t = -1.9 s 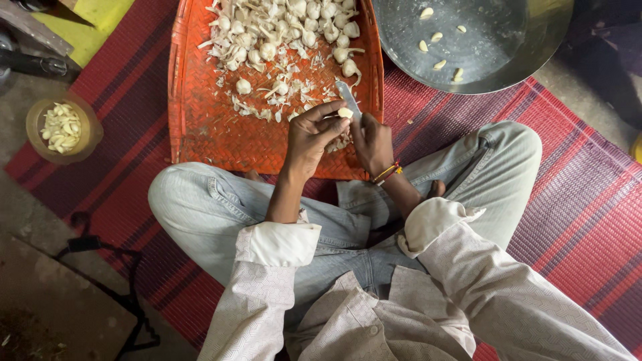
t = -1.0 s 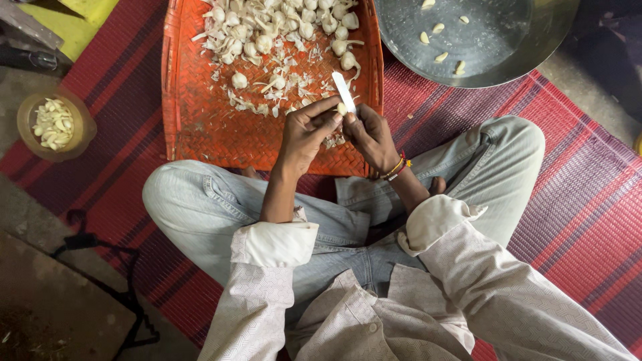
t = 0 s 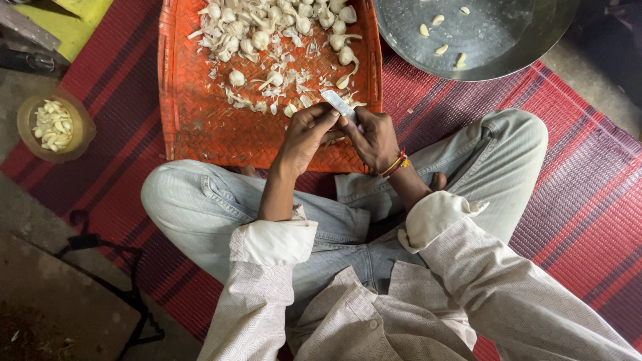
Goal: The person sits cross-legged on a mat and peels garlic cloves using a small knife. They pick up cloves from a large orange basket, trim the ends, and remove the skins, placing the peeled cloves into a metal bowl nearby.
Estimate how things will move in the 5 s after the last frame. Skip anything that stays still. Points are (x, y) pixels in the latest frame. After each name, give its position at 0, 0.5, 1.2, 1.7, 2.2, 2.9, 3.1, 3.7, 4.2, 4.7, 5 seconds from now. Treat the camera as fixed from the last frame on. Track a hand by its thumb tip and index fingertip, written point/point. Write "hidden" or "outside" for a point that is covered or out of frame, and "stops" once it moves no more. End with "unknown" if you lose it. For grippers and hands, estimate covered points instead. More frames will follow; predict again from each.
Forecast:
small knife: (346, 110) (353, 104) (350, 104) (348, 105) (351, 103) (350, 101) (359, 95) (357, 95) (350, 99) stops
left hand: (336, 112)/(345, 117) (332, 108)/(338, 108) (336, 113)/(342, 106) (337, 114)/(343, 108) (338, 115)/(343, 107) (340, 114)/(344, 104) (332, 108)/(338, 98) (332, 106)/(335, 94) (340, 116)/(341, 104) stops
right hand: (342, 118)/(354, 128) (345, 115)/(354, 121) (344, 114)/(354, 125) (347, 112)/(353, 127) (348, 110)/(354, 124) (352, 109)/(345, 126) (358, 107)/(355, 123) (348, 110)/(353, 121) (350, 110)/(349, 125) (350, 110)/(346, 125) (356, 109)/(348, 126)

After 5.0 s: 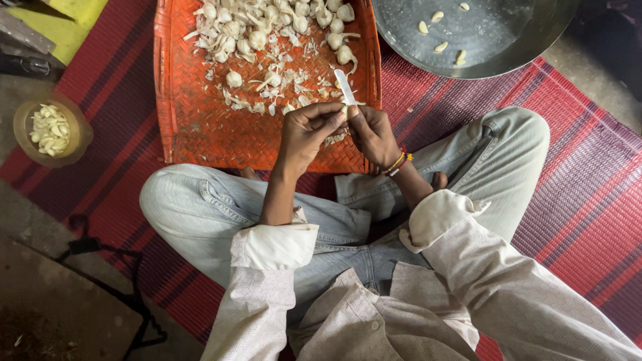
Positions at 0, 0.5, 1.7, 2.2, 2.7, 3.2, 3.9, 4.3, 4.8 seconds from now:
garlic clove: (345, 109) (347, 111) (345, 106) (345, 111) (344, 118) (343, 117) (326, 99) (334, 104) (342, 106)
left hand: (339, 117)/(342, 105) (345, 121)/(348, 105) (336, 111)/(342, 98) (337, 115)/(343, 105) (338, 118)/(343, 112) (336, 116)/(341, 111) (321, 100)/(321, 90) (326, 104)/(330, 99) (339, 112)/(345, 101)
right hand: (353, 109)/(346, 126) (356, 109)/(350, 126) (364, 106)/(353, 126) (352, 117)/(344, 131) (354, 116)/(350, 136) (353, 115)/(349, 137) (351, 118)/(357, 115) (345, 113)/(349, 119) (353, 107)/(347, 119)

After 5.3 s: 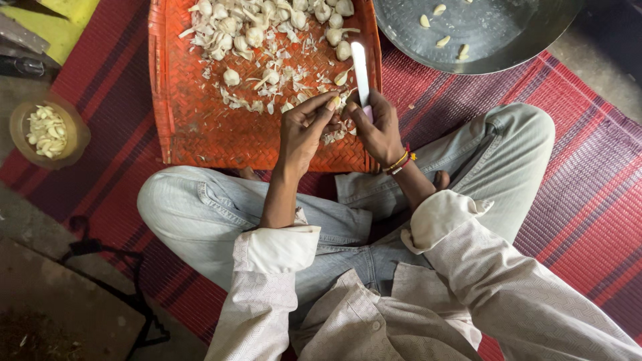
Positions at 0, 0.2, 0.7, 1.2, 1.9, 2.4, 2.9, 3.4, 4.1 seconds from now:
small knife: (363, 87) (349, 92) (347, 101) (346, 101) (329, 119) (351, 92) (348, 94) (347, 97) (352, 93)
garlic clove: (336, 102) (341, 105) (340, 112) (341, 111) (331, 102) (323, 95) (341, 104) (342, 108) (346, 104)
left hand: (331, 107)/(335, 94) (333, 109)/(339, 97) (334, 113)/(341, 108) (337, 114)/(342, 105) (327, 107)/(331, 98) (320, 101)/(321, 90) (335, 110)/(337, 98) (339, 114)/(343, 106) (337, 107)/(344, 101)
right hand: (352, 106)/(353, 109) (346, 109)/(348, 118) (345, 114)/(341, 123) (348, 110)/(351, 131) (332, 125)/(344, 143) (340, 119)/(348, 113) (346, 106)/(349, 121) (347, 105)/(350, 123) (355, 103)/(350, 122)

